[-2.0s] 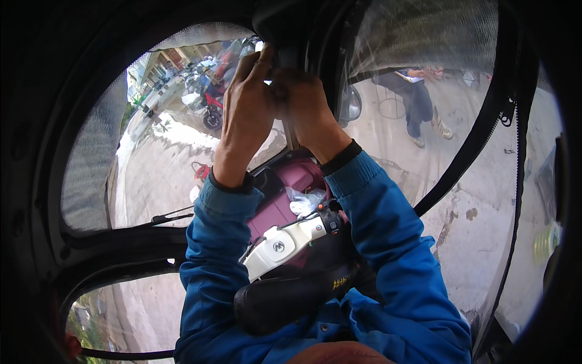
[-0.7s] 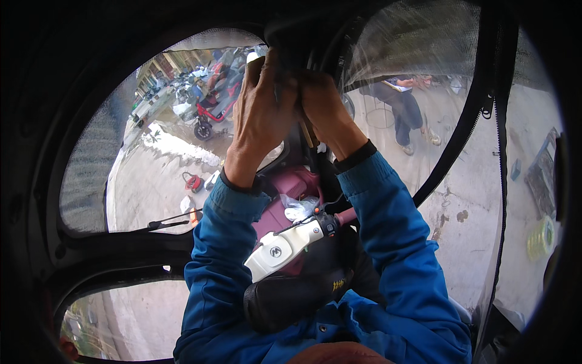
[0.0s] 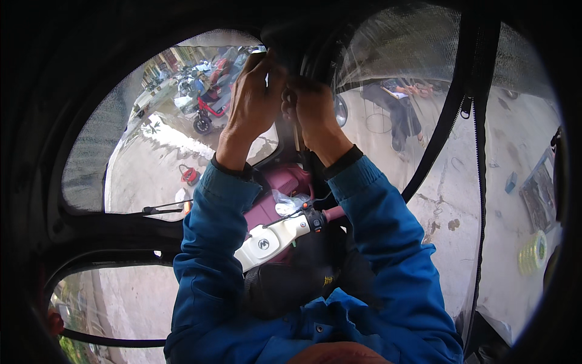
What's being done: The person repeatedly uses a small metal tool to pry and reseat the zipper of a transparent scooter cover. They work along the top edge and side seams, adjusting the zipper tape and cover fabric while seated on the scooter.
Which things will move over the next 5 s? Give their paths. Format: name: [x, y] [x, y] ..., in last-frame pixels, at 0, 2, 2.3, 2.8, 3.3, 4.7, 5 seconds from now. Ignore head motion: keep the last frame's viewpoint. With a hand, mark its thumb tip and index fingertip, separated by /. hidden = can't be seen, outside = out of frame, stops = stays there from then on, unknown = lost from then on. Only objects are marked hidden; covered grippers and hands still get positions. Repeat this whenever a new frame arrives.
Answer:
small metal pry tool: [293, 118] [357, 271] [356, 265] [346, 273] [344, 265] [375, 239] [380, 207]
left hand: [280, 71]/[275, 52] [268, 90]/[263, 73] [276, 155]/[278, 138] [300, 190]/[303, 187] [303, 192]/[304, 191] stops
right hand: [288, 88]/[282, 90] [360, 275]/[360, 274] [360, 269]/[359, 269] [351, 273]/[349, 270] [346, 271]/[349, 266] [378, 230]/[372, 240] [386, 204]/[371, 217]

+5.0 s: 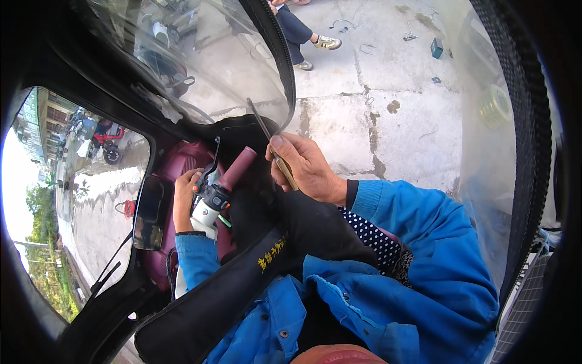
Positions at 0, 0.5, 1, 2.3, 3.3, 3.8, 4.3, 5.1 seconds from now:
small metal pry tool: [272, 144] [251, 152] [243, 175] [249, 179] [238, 202] [243, 228] [264, 236] [292, 207]
left hand: [198, 173]/[202, 171] [199, 172]/[203, 171] [198, 172]/[203, 170] [202, 170]/[203, 180] [201, 177]/[204, 178] [203, 175]/[206, 176] [205, 173]/[207, 174] [157, 171]/[155, 167]
right hand: [277, 135]/[270, 161] [255, 153]/[250, 179] [250, 182]/[247, 192] [255, 182]/[250, 200] [244, 213]/[246, 221] [247, 240]/[256, 238] [270, 244]/[276, 233] [300, 211]/[306, 202]

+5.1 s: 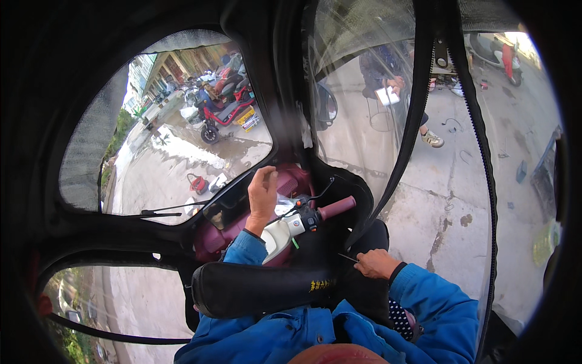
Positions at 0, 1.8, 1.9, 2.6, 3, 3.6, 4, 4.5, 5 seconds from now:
left hand: [275, 173]/[274, 169] [229, 40]/[222, 41] [229, 40]/[220, 41] [220, 21]/[214, 19] unknown

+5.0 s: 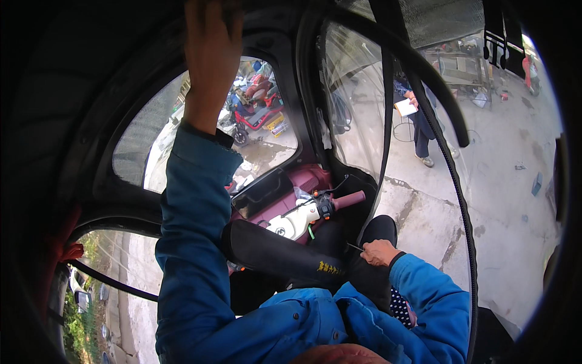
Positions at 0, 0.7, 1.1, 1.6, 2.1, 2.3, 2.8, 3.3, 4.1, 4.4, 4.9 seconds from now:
small metal pry tool: [360, 249] [353, 243] [349, 196] [318, 120] [299, 118] [298, 118] [296, 115] hidden hidden [293, 112] [294, 104]
black rubber seal strip: [396, 45] [265, 120] [288, 125] [261, 125] [265, 118] [264, 117] [256, 116] [254, 116] [253, 118] [260, 115] [268, 113]
left hand: [243, 10]/outside [257, 53]/[256, 57] [267, 61]/[262, 58] [279, 76]/[268, 58] [275, 84]/[268, 61] [275, 82]/[269, 59] [274, 83]/[269, 58] [277, 88]/[267, 59] [277, 89]/[270, 60] [277, 87]/[268, 63] [281, 88]/[269, 67]
right hand: [362, 255]/[369, 253] [355, 248]/[359, 247] [349, 206]/[346, 209] [317, 125]/[312, 126] [292, 97]/[286, 101] [287, 96]/[282, 100] [285, 92]/[276, 93] [282, 96]/[274, 97] [276, 95]/[269, 93] [285, 91]/[280, 97] [285, 83]/[279, 91]

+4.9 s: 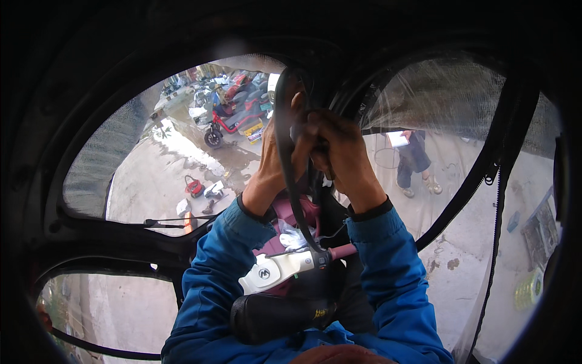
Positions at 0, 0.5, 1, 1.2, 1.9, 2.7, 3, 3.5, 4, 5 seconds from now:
small metal pry tool: [324, 150] [327, 151] [318, 149] [313, 148] [318, 155] [306, 144] [316, 150] [314, 147] [316, 160] [311, 130]
black rubber seal strip: [285, 155] [251, 156] [248, 155] [240, 156] [245, 154] [228, 166] [233, 159] [233, 154] [240, 163] [227, 156]
left hand: [311, 126]/[295, 88] [315, 115]/[290, 70] [302, 111]/[293, 69] [293, 109]/[292, 65] [298, 110]/[289, 68] [290, 104]/[292, 72] [293, 105]/[287, 66] [294, 112]/[286, 64] [311, 116]/[285, 65] [268, 69]/[272, 63]
right hand: [316, 118]/[305, 127] [321, 110]/[307, 121] [310, 110]/[298, 120] [309, 111]/[293, 117] [308, 117]/[298, 126] [300, 108]/[289, 113] [306, 111]/[296, 114] [306, 113]/[299, 114] [309, 121]/[301, 127] [310, 111]/[300, 108]

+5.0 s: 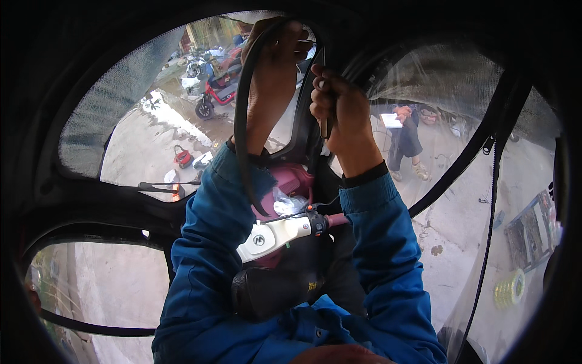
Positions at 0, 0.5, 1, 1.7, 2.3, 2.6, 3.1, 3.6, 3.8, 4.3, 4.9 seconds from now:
small metal pry tool: [325, 93] [333, 85] [339, 90] [336, 93] [344, 43] [347, 41] [347, 58] [345, 52] [344, 49] [341, 43] [341, 53]
black rubber seal strip: [241, 109] [255, 124] [251, 121] [249, 122] [278, 122] [288, 119] [295, 131] [298, 132] [292, 131] [287, 128] [209, 111]
left hand: [294, 30]/[295, 27] [308, 26]/[302, 21] [294, 18]/[302, 20] [288, 23]/[301, 20] [296, 25]/[311, 28] [309, 19]/[320, 22] [299, 31]/[301, 26] [294, 64]/[278, 32] [288, 64]/[275, 35] [279, 39]/[270, 24] [270, 18]/[289, 23]
right hand: [325, 75]/[315, 72] [335, 74]/[323, 71] [334, 61]/[314, 62] [332, 60]/[316, 59] [339, 50]/[336, 41] [338, 47]/[337, 22] [339, 51]/[332, 19] [351, 54]/[345, 21] [352, 56]/[346, 22] [345, 58]/[335, 21] [330, 71]/[327, 46]

